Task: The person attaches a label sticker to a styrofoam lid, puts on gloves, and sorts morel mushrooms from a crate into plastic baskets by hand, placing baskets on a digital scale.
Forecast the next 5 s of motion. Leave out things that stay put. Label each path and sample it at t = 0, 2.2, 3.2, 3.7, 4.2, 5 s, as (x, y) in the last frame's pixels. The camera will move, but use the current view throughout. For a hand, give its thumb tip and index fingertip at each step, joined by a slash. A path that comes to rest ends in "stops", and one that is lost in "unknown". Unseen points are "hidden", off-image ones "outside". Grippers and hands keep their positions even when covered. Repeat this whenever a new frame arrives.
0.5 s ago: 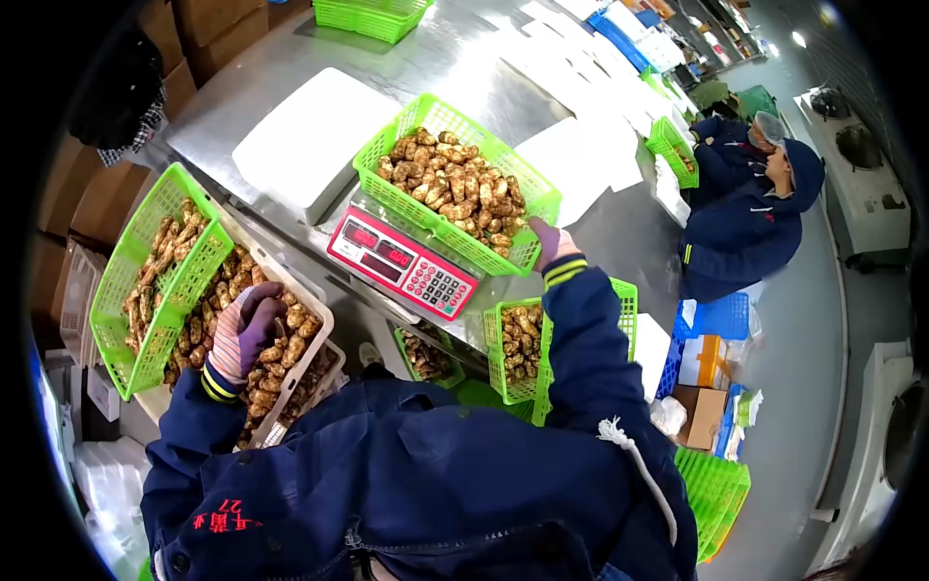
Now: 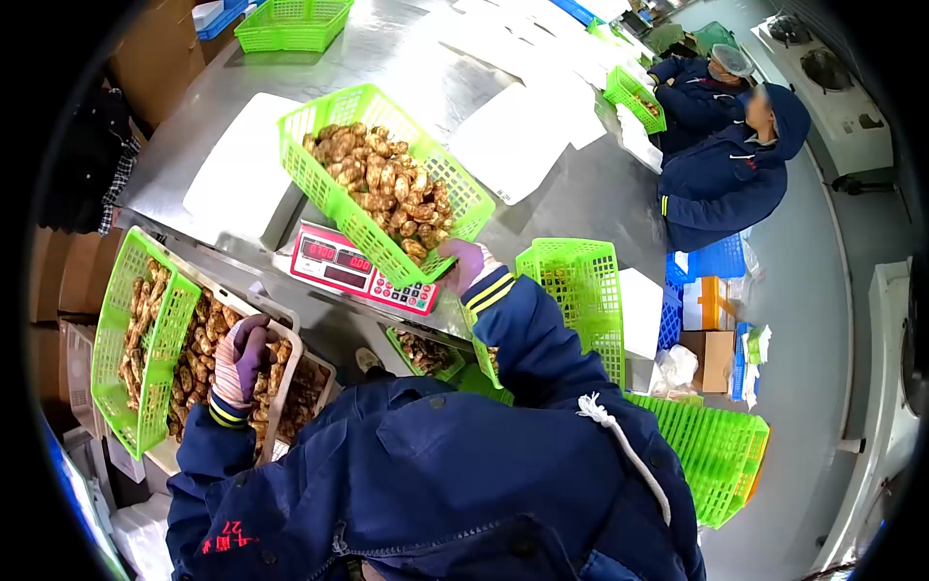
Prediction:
green plastic basket of mushrooms: (385, 182) (537, 161) stops
empty green plastic basket: (578, 302) (587, 329) (458, 201) (383, 192) (376, 180) (376, 180)
left hand: (259, 331)/(265, 321) (417, 399)/(424, 382) (248, 216)/(253, 206) (143, 270)/(141, 238) (138, 472)/(123, 460) (263, 447)/(256, 428)
right hand: (440, 246)/(429, 237) (553, 403)/(539, 400) (517, 289)/(506, 291) (466, 228)/(465, 239) (334, 304)/(337, 294) (388, 403)/(383, 400)

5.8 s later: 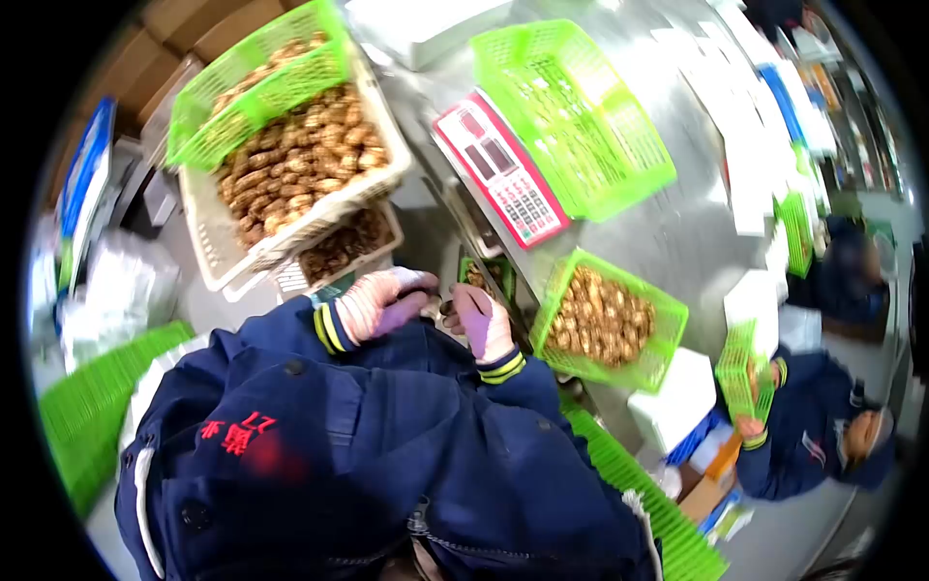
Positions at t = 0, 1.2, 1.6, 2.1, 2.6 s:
left hand: (423, 303)/(435, 286) (122, 363)/(127, 352) (91, 312)/(97, 311) (68, 238)/(76, 232) (65, 251)/(69, 247)
right hand: (459, 295)/(451, 291) (119, 348)/(121, 364) (95, 306)/(95, 317) (66, 229)/(68, 243) (67, 223)/(68, 228)

